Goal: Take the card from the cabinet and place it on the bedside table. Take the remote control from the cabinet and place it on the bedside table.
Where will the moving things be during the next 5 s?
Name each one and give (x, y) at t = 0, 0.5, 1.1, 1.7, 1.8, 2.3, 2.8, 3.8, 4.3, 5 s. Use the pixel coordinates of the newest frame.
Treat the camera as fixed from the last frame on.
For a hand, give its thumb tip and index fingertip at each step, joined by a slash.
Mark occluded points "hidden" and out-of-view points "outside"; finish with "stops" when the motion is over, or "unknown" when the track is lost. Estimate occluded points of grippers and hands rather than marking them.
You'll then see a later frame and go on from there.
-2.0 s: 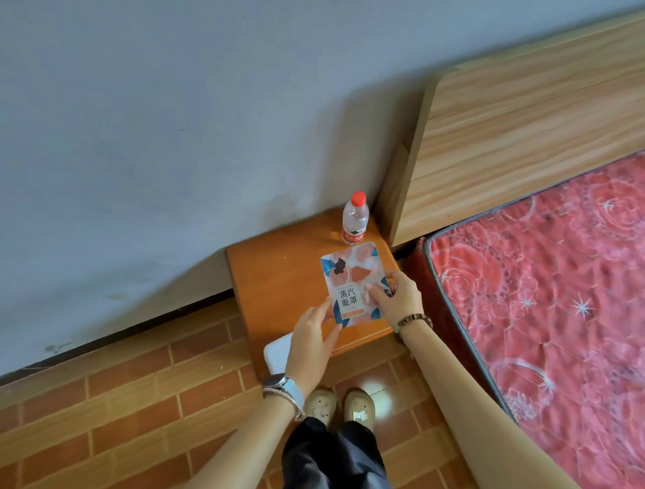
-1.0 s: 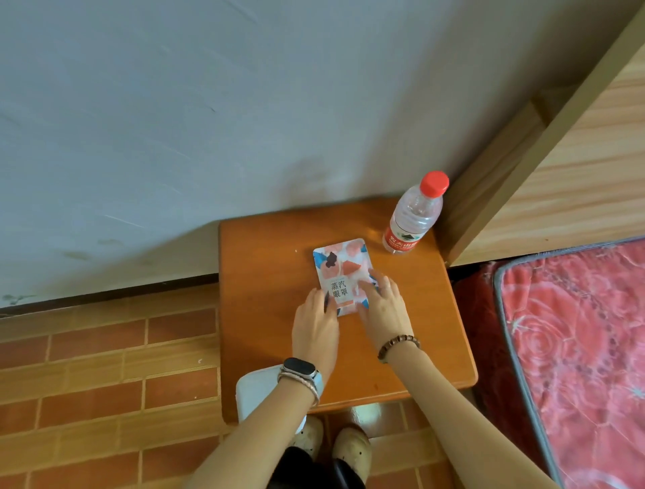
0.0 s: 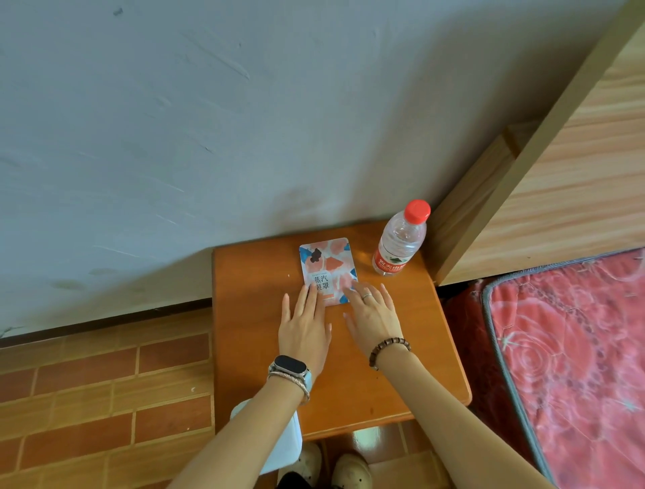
left hand: (333, 321)/(322, 290) (304, 372)/(299, 337) (258, 487)/(274, 392) unknown
right hand: (345, 308)/(344, 280) (441, 359)/(432, 327) outside unknown

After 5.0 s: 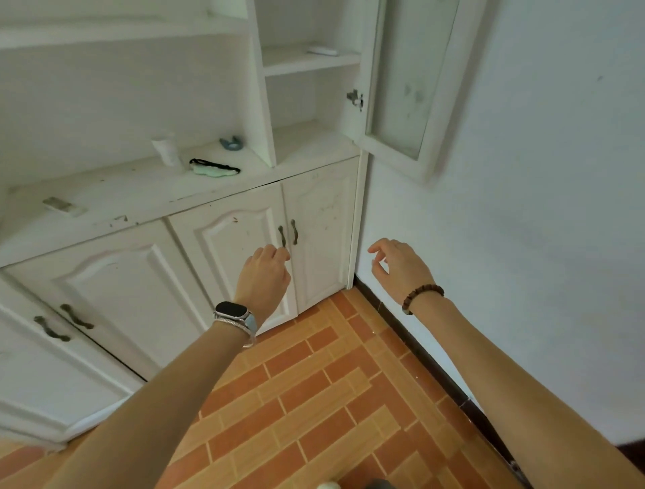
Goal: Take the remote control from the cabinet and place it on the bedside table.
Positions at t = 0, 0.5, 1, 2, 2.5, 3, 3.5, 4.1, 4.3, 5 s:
white remote control: (322, 50) (322, 50) (322, 50) (322, 50) (322, 46) (321, 39) (336, 46) (325, 103) (308, 138) (217, 296)
left hand: (279, 265)/(285, 256) (287, 212)/(291, 206) (306, 127)/(310, 121) (305, 40)/(307, 34) (305, 40)/(307, 34) (309, 44)/(305, 40) (319, 54)/(314, 41) (311, 111)/(306, 91) (296, 147)/(288, 126) (217, 332)/(187, 312)
right hand: (376, 259)/(372, 250) (365, 206)/(361, 200) (372, 118)/(367, 114) (340, 37)/(341, 32) (326, 46)/(331, 42) (331, 42)/(329, 29) (345, 52)/(344, 36) (340, 109)/(334, 92) (326, 143)/(316, 127) (243, 286)/(218, 276)

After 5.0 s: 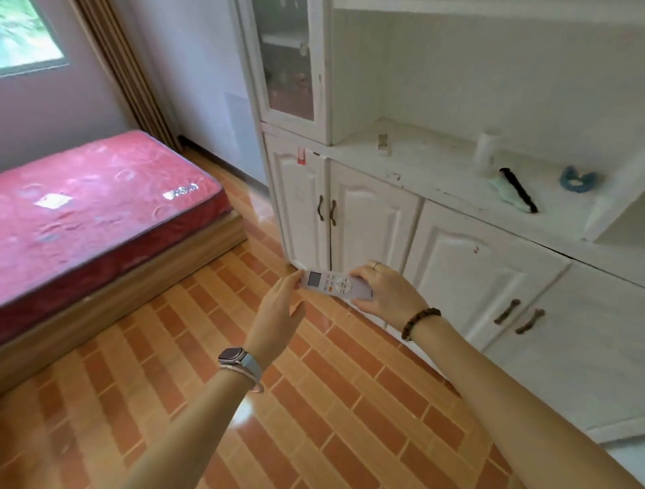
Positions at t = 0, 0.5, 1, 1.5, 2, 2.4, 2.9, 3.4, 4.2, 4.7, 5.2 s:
white remote control: (336, 284) (118, 330) outside outside outside outside outside outside outside outside outside
left hand: (301, 303)/(303, 270) (77, 365)/(63, 330) outside outside outside outside outside outside outside outside outside
right hand: (352, 300)/(350, 273) (137, 340)/(129, 315) outside outside outside outside outside outside outside outside outside

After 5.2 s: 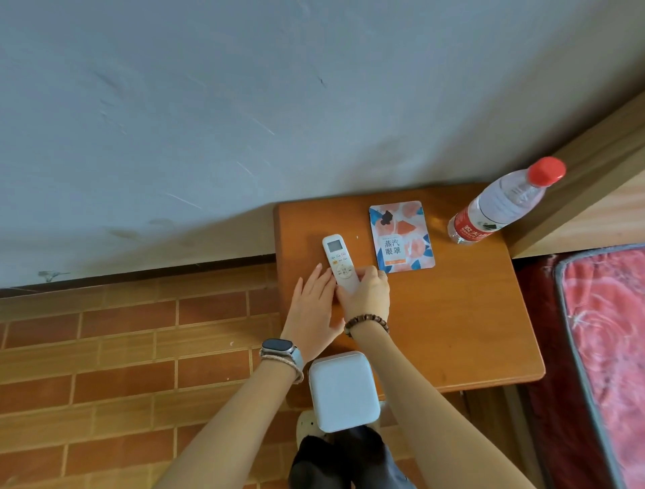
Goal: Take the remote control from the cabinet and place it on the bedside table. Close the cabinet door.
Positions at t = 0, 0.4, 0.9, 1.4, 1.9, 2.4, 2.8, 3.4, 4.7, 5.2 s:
white remote control: (342, 265) (345, 265) (348, 245) (346, 244) (346, 244) (346, 244) (346, 244) (346, 244) hidden hidden
left hand: (351, 314)/(340, 273) (348, 305)/(337, 267) (351, 283)/(341, 244) (336, 283)/(328, 254) (323, 287)/(323, 250) (316, 344)/(320, 292) (315, 338)/(335, 282) unknown
right hand: (336, 279)/(357, 271) (341, 290)/(359, 261) (351, 273)/(361, 236) (370, 265)/(377, 234) (516, 282)/(512, 244) outside/(636, 290) outside unknown

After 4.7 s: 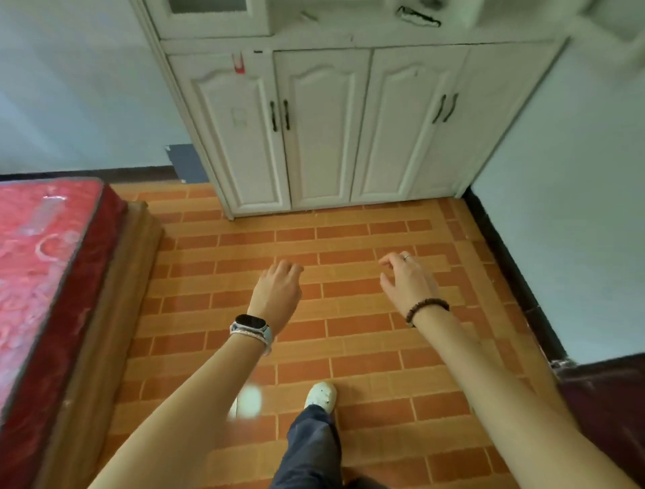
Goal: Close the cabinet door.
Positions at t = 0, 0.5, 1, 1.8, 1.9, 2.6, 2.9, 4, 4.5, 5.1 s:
white-framed glass cabinet door: (615, 22) (615, 22) (615, 22) (615, 22) (615, 22) (615, 22) (615, 22) outside outside outside
left hand: (290, 287)/(296, 275) (353, 201)/(360, 193) (457, 166)/(464, 159) (500, 114)/(507, 108) (499, 102)/(509, 96) (565, 25)/(576, 16) outside outside outside outside
right hand: (384, 270)/(382, 262) (450, 219)/(452, 212) (568, 196)/(565, 192) (586, 136)/(586, 133) (589, 120)/(590, 117) outside outside outside outside outside

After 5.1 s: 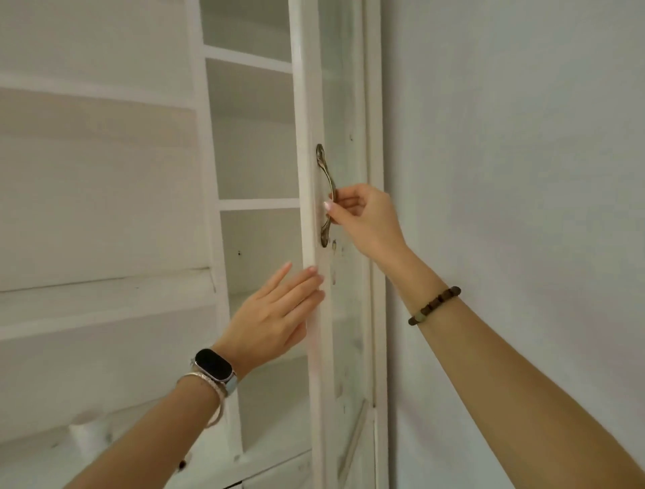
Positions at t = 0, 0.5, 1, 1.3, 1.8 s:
white-framed glass cabinet door: (338, 217) (280, 190) (282, 199) (283, 201) (286, 203)
left hand: (303, 307)/(317, 290) (215, 300)/(232, 271) (203, 294)/(220, 264) stops
right hand: (325, 205)/(333, 200) (235, 209)/(244, 204) (224, 208)/(232, 206) (223, 209)/(230, 208) (247, 234)/(246, 229)

